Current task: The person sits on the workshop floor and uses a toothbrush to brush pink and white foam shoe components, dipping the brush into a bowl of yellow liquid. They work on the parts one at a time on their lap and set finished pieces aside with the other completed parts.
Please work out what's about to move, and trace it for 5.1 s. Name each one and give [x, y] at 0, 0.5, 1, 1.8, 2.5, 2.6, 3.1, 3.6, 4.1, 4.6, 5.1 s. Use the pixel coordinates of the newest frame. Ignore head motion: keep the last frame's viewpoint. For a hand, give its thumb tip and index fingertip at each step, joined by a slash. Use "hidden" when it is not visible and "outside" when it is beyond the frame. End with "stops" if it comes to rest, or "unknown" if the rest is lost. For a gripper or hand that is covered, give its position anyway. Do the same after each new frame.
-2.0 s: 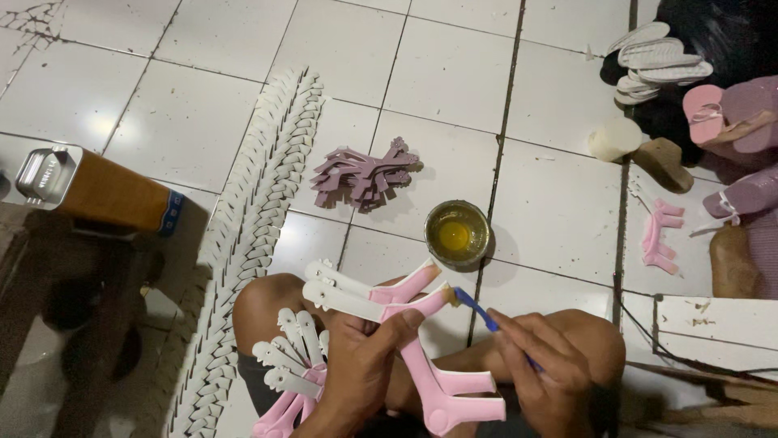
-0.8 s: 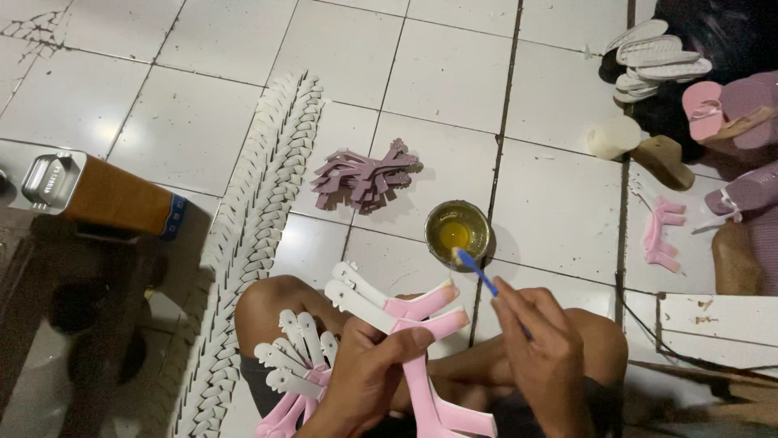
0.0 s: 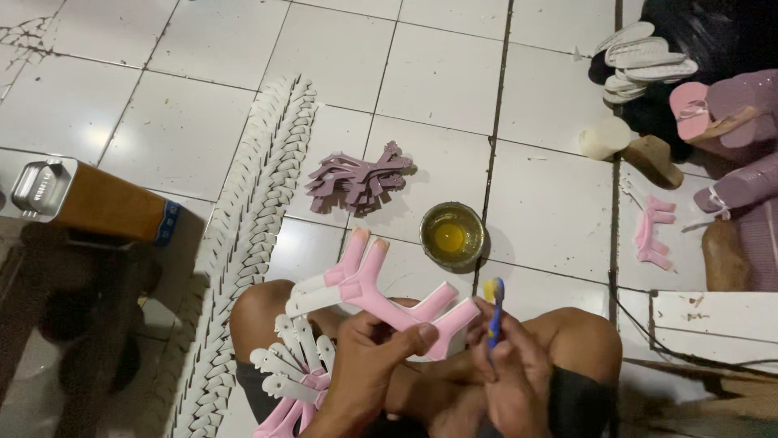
blue toothbrush: [495, 319] [493, 324] [507, 294] [524, 298] [506, 311] [523, 327] [532, 299] [638, 307] [617, 295] [608, 289] [625, 301]
pair of pink and white sandal straps: [383, 307] [383, 306] [382, 311] [374, 303] [372, 301] [371, 301] [386, 302] [476, 263] [533, 256] [523, 259] [544, 264]
left hand: [427, 333]/[428, 321] [432, 337]/[439, 312] [429, 340]/[440, 313] [412, 334]/[422, 305] [416, 322]/[421, 301] [416, 322]/[422, 302] [433, 328]/[436, 306] [537, 286]/[525, 285] [632, 270]/[622, 264] [594, 259]/[599, 269] [615, 267]/[607, 262]
right hand: [497, 339]/[481, 313] [505, 334]/[495, 307] [517, 310]/[512, 285] [536, 312]/[529, 284] [520, 336]/[517, 307] [524, 338]/[520, 314] [547, 316]/[541, 294] [640, 320]/[642, 311] [595, 294]/[594, 297] [586, 293]/[582, 296] [603, 301]/[598, 308]

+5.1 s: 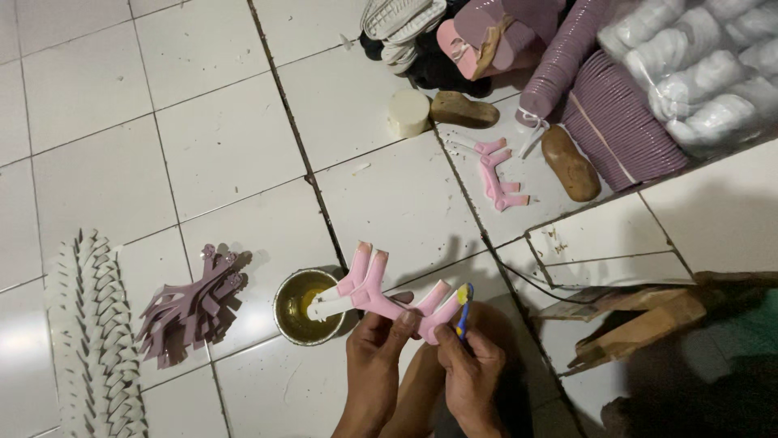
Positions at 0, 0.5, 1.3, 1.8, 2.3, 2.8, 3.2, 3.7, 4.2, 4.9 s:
blue toothbrush: [463, 316] [534, 308] [529, 303] [530, 302] [528, 300] [493, 298] [442, 325] [301, 420] [328, 426] outside
pair of pink and white sandal straps: [389, 305] [448, 235] [501, 189] [503, 193] stops
left hand: [409, 315]/[412, 301] [462, 248]/[451, 236] [513, 194]/[493, 173] [512, 196]/[489, 182] [491, 197]/[478, 181] [285, 323]/[282, 309] outside outside outside outside
right hand: [443, 331]/[442, 342] [519, 321]/[520, 307] [512, 304]/[509, 290] [514, 308]/[509, 297] [512, 307]/[508, 294] [495, 312]/[496, 298] [446, 338]/[443, 324] outside/[304, 422] outside/[335, 431] outside

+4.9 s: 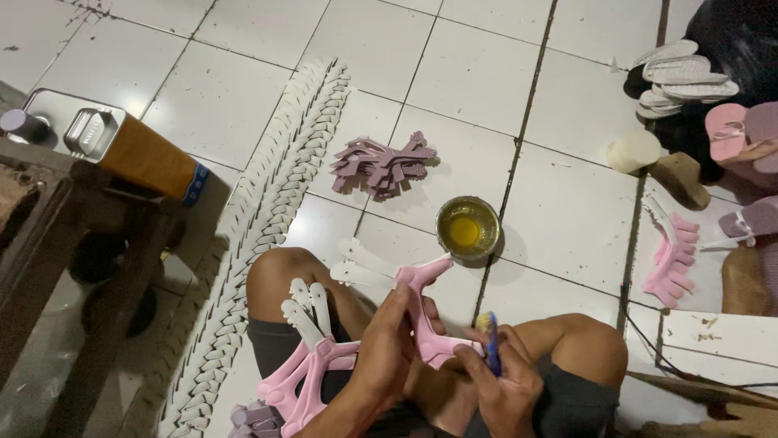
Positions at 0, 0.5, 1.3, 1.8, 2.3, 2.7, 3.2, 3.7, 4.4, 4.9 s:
blue toothbrush: [492, 344] [543, 322] [510, 316] [501, 312] [505, 313] [502, 312] [504, 316] [501, 311] [515, 318] [507, 301]
pair of pink and white sandal straps: [419, 304] [431, 296] [425, 291] [424, 292] [418, 304] [416, 303] [418, 306] [416, 306] [417, 306] [400, 294]
left hand: [400, 286]/[429, 284] [365, 262]/[417, 261] [410, 259]/[426, 242] [426, 278]/[443, 271] [461, 340]/[462, 326] [459, 338]/[461, 324] [461, 349]/[468, 333] [457, 347]/[465, 331] [461, 348]/[471, 332] [448, 329]/[457, 315]
right hand: [464, 350]/[477, 335] [506, 331]/[500, 335] [483, 326]/[484, 324] [474, 324]/[475, 319] [479, 324]/[480, 320] [486, 326]/[481, 319] [476, 329]/[484, 327] [481, 327]/[476, 322] [485, 330]/[481, 328] [505, 333]/[495, 301]

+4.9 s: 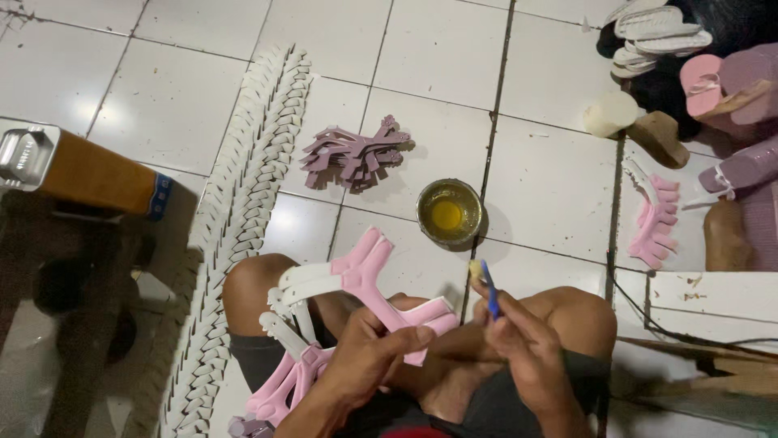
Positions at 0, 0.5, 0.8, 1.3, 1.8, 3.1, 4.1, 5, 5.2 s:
blue toothbrush: [490, 294] [486, 320] [548, 278] [524, 298] [503, 309] [505, 328] [510, 307] [485, 240] [458, 216]
pair of pink and white sandal straps: [377, 302] [380, 294] [368, 292] [375, 303] [392, 310] [379, 287] [424, 285] [339, 272] [328, 277]
left hand: [429, 334]/[439, 316] [429, 327]/[440, 304] [419, 321]/[429, 296] [431, 323]/[435, 295] [444, 338]/[453, 314] [434, 311]/[438, 284] [427, 287]/[432, 266] [327, 249]/[324, 222] [320, 262]/[316, 233]
right hand: [491, 329]/[478, 295] [499, 335]/[490, 313] [556, 305]/[549, 282] [510, 328]/[496, 305] [462, 325]/[468, 326] [514, 342]/[505, 316] [478, 317]/[475, 323] [491, 256]/[487, 240] [465, 225]/[461, 214]

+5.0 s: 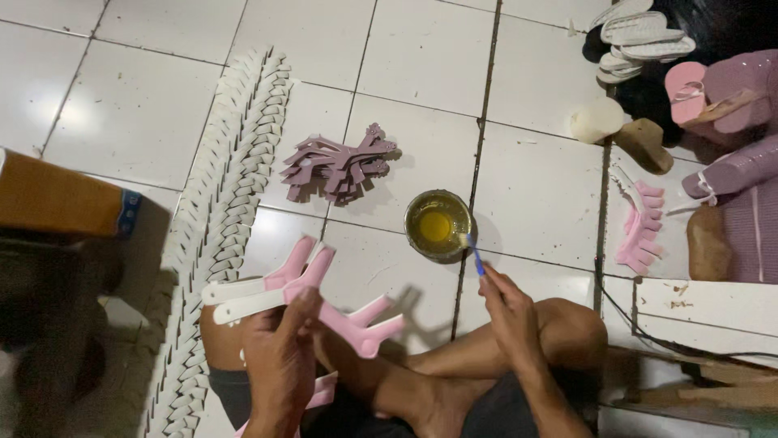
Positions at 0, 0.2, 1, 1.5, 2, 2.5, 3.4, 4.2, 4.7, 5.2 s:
blue toothbrush: [478, 262] [449, 236] [573, 291] [500, 316] [504, 297] [488, 326] [533, 380] [501, 330] [517, 311] [548, 301]
pair of pink and white sandal straps: [326, 313] [315, 319] [399, 332] [407, 363] [412, 369] [411, 358] [409, 334] [387, 320] [373, 316] [362, 316]
left hand: [312, 290]/[309, 256] [305, 304]/[299, 269] [408, 326]/[414, 281] [418, 357]/[429, 315] [423, 367]/[435, 316] [415, 349]/[420, 302] [407, 317]/[395, 265] [429, 356]/[440, 322] [413, 348]/[426, 311] [402, 345]/[412, 305]
right hand: [485, 279]/[480, 261] [457, 245]/[452, 233] [599, 309]/[597, 286] [512, 336]/[505, 311] [514, 317]/[513, 291] [504, 340]/[500, 314] [504, 372]/[503, 346] [512, 345]/[502, 317] [527, 331]/[519, 306] [562, 324]/[559, 300]

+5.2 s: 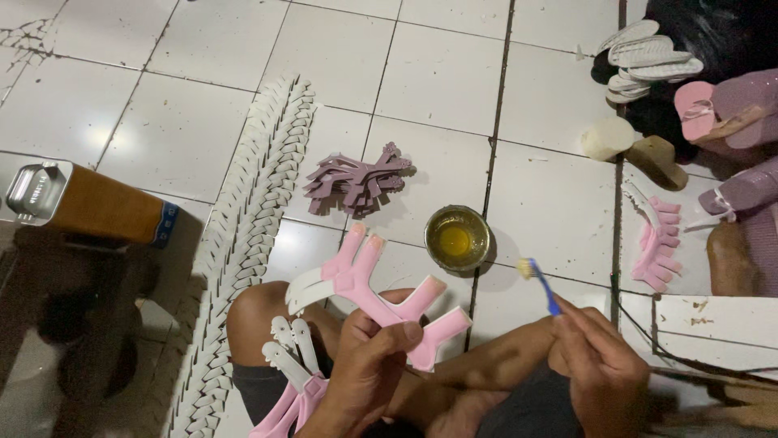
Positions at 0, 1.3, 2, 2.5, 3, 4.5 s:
blue toothbrush: [551, 299] [548, 311] [544, 343] [539, 314] [550, 312] [652, 326]
pair of pink and white sandal straps: [374, 305] [387, 297] [443, 301] [452, 307] [468, 298] [693, 220]
left hand: [411, 332]/[421, 298] [432, 326]/[436, 300] [490, 318]/[488, 297] [502, 311]/[509, 303] [480, 295]/[488, 283] [694, 218]/[679, 208]
right hand: [565, 321]/[562, 298] [561, 331]/[554, 308] [525, 353]/[521, 335] [515, 330]/[510, 326] [522, 318]/[521, 318] [645, 325]/[648, 312]

